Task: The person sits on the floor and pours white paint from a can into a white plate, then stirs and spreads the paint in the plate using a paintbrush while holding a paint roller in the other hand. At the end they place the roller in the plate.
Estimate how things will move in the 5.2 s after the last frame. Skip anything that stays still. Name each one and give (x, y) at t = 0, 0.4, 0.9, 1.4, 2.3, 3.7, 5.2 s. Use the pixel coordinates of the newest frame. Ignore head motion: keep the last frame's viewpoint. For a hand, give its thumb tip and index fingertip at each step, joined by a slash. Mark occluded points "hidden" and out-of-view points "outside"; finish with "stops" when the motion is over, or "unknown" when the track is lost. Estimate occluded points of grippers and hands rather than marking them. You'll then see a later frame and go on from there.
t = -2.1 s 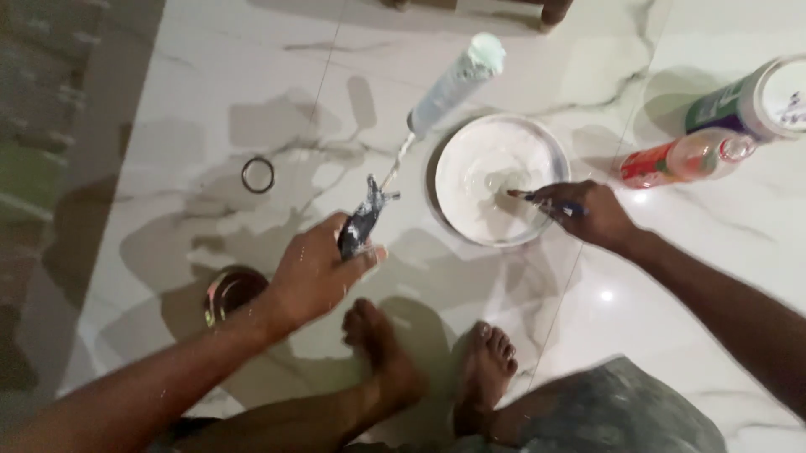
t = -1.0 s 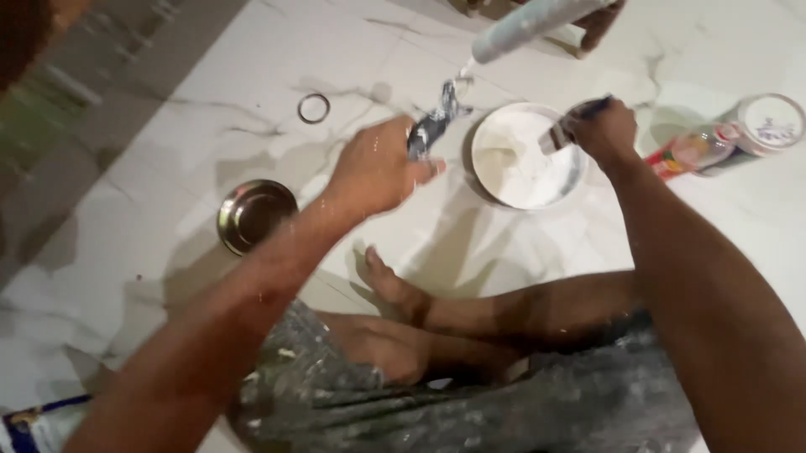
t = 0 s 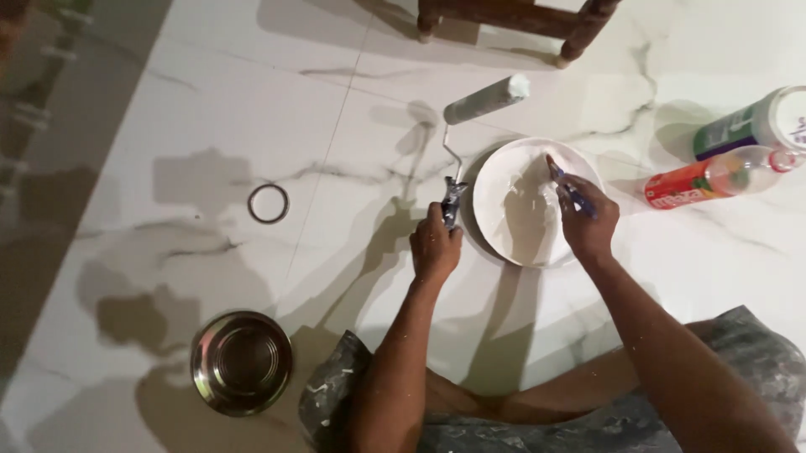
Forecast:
paint roller with black handle: (446, 138) (433, 134) (425, 136) (431, 129) (434, 134) (435, 136) (421, 141)
blue-handled paintbrush: (568, 186) (521, 203) (506, 230) (550, 256) (553, 220) (537, 205) (553, 180)
right hand: (561, 190)/(567, 177) (520, 210)/(519, 197) (510, 239)/(498, 229) (549, 259)/(547, 248) (547, 229)/(546, 223) (534, 206)/(536, 194) (550, 185)/(546, 180)

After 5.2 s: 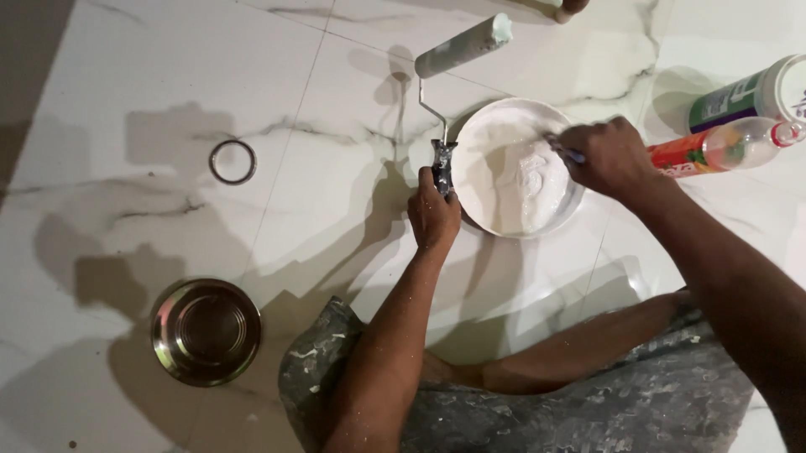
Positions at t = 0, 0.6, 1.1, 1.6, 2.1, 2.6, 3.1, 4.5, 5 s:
paint roller with black handle: (422, 101) (425, 101) (427, 96) (426, 94) (431, 88) (427, 92) (434, 90) (437, 93) (441, 88)
blue-handled paintbrush: (563, 150) (562, 169) (584, 190) (555, 181) (553, 166) (581, 170) (544, 206) (582, 167) (531, 153)
right hand: (560, 155)/(555, 150) (555, 169)/(557, 169) (569, 187)/(572, 183) (541, 175)/(543, 173) (545, 158)/(550, 153) (572, 167)/(576, 157) (540, 211)/(537, 199) (575, 171)/(576, 163) (525, 157)/(535, 165)

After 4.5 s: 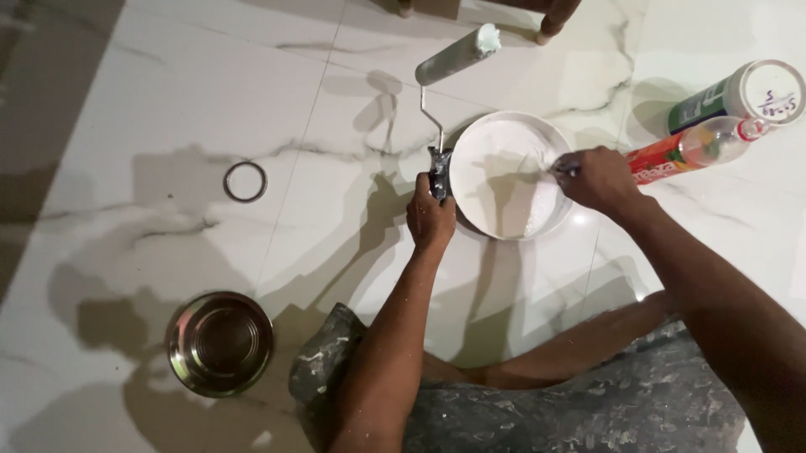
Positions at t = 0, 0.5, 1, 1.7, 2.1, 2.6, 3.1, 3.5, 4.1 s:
blue-handled paintbrush: (562, 169) (513, 157) (540, 193) (534, 209) (520, 168) (527, 158) (552, 135) (514, 207) (574, 178)
right hand: (556, 173)/(556, 165) (507, 161)/(518, 169) (532, 190)/(534, 187) (532, 214)/(524, 207) (513, 165)/(516, 163) (519, 153)/(524, 151) (540, 135)/(545, 126) (515, 209)/(505, 203) (561, 183)/(565, 179)

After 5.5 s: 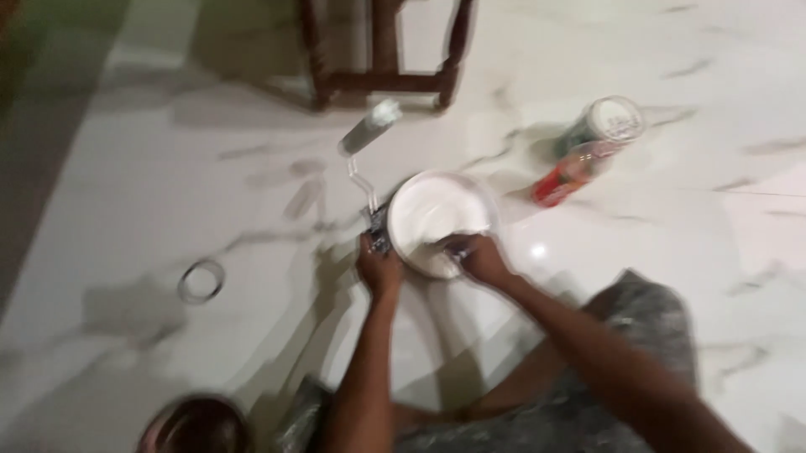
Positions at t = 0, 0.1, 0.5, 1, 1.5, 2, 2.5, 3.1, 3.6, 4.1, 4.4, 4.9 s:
blue-handled paintbrush: (451, 247) (470, 224) (484, 234) (452, 222) (442, 226) (446, 190) (477, 227) (492, 216) (458, 216) (482, 199) (436, 248) (449, 200)
right hand: (452, 249)/(446, 240) (462, 230)/(459, 224) (478, 236)/(478, 230) (449, 228)/(446, 220) (439, 234)/(432, 226) (443, 199)/(440, 189) (474, 239)/(464, 232) (486, 225)/(487, 217) (455, 213)/(458, 213) (473, 201)/(478, 195) (439, 247)/(427, 241) (442, 204)/(444, 197)

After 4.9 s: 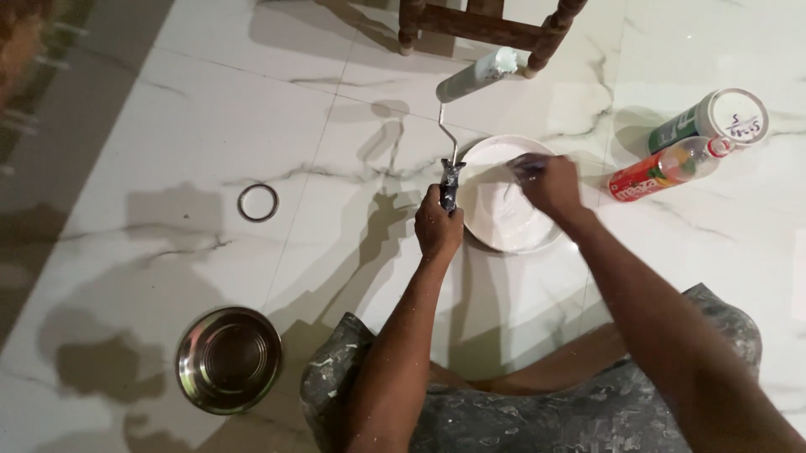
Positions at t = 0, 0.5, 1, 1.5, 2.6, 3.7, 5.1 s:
blue-handled paintbrush: (524, 169) (519, 167) (546, 206) (530, 157) (573, 192) (506, 196) (581, 187)
right hand: (515, 172)/(518, 165) (518, 176)/(515, 165) (540, 212)/(545, 206) (527, 153)/(532, 156) (563, 188)/(566, 186) (499, 198)/(491, 188) (573, 187)/(575, 184)

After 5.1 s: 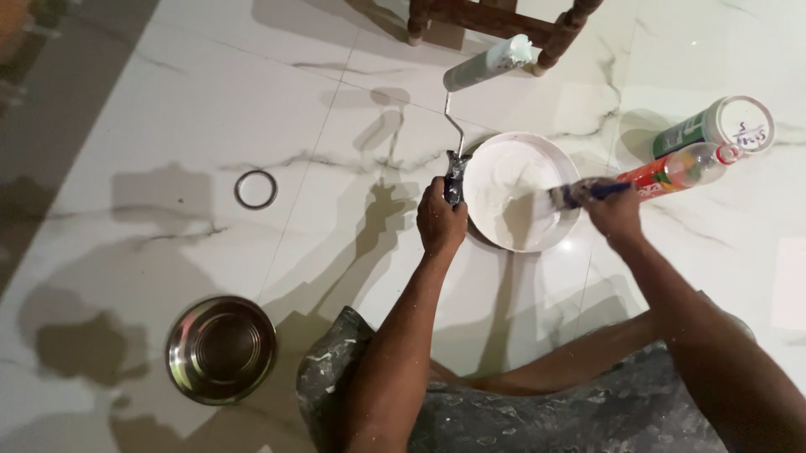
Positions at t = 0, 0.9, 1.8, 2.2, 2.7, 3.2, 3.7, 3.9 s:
blue-handled paintbrush: (582, 193) (565, 190) (518, 205) (526, 171) (556, 202) (565, 206) (535, 213) (548, 197)
right hand: (574, 192)/(577, 189) (554, 190)/(556, 188) (511, 211)/(505, 203) (520, 181)/(515, 172) (546, 206)/(550, 201) (557, 203)/(556, 200) (526, 219)/(524, 209) (539, 205)/(538, 196)

